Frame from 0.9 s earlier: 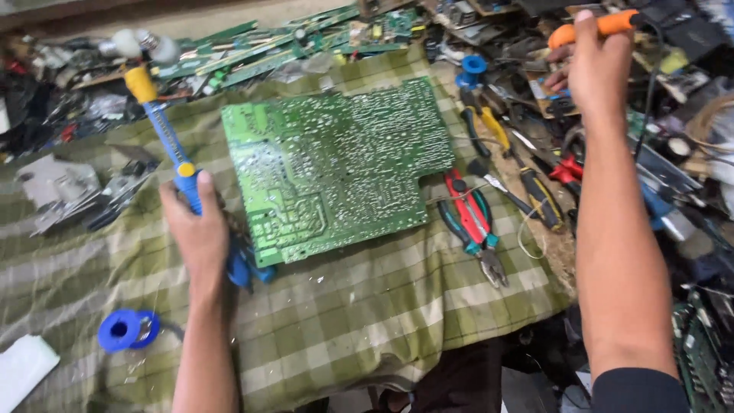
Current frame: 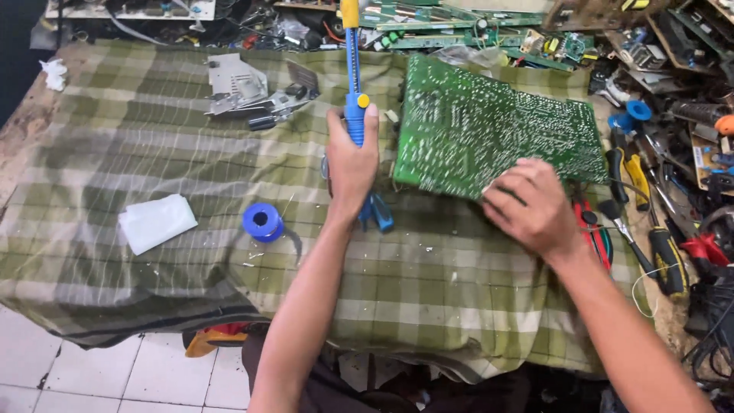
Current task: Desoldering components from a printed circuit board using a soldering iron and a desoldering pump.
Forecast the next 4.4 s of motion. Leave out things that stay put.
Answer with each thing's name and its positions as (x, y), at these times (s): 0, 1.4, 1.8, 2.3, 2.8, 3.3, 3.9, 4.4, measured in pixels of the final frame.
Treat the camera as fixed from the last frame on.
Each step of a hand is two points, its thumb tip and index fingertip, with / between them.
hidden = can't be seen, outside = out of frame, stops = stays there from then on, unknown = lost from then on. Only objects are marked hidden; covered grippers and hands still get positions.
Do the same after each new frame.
blue and yellow desoldering pump: (358, 103) (354, 115) (352, 111) (363, 106) (377, 104) (384, 103) stops
large green and brown circuit board: (495, 132) (549, 178) (510, 236) (473, 241) stops
left hand: (373, 109)/(360, 119) (368, 125)/(347, 110) (366, 117)/(355, 113) (380, 113)/(370, 114) (393, 110)/(379, 112) (399, 109)/(385, 114) stops
right hand: (481, 200)/(490, 193) (590, 89)/(588, 102) (588, 190)/(584, 192) (558, 210)/(557, 198) (524, 208)/(528, 197) (530, 206)/(536, 196) (541, 212)/(541, 199) (540, 213)/(542, 204)

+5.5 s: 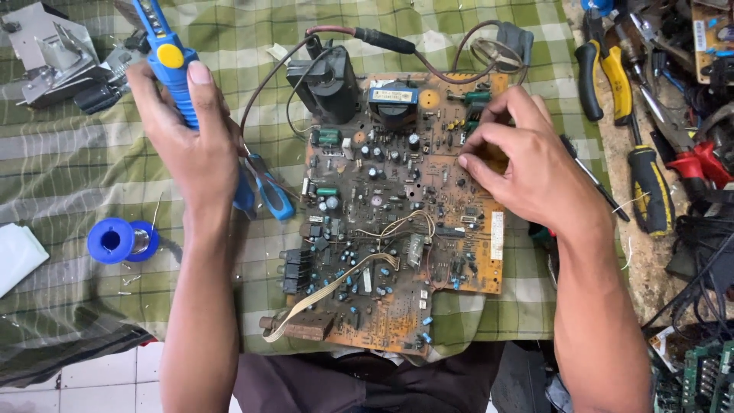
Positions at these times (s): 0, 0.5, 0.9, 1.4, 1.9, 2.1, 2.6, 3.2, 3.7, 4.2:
right hand: (464, 172)/(471, 156) (463, 171)/(469, 157) (466, 162)/(475, 151) (463, 163)/(471, 147) (460, 158)/(473, 145) (460, 159)/(471, 148) (461, 170)/(470, 157) stops

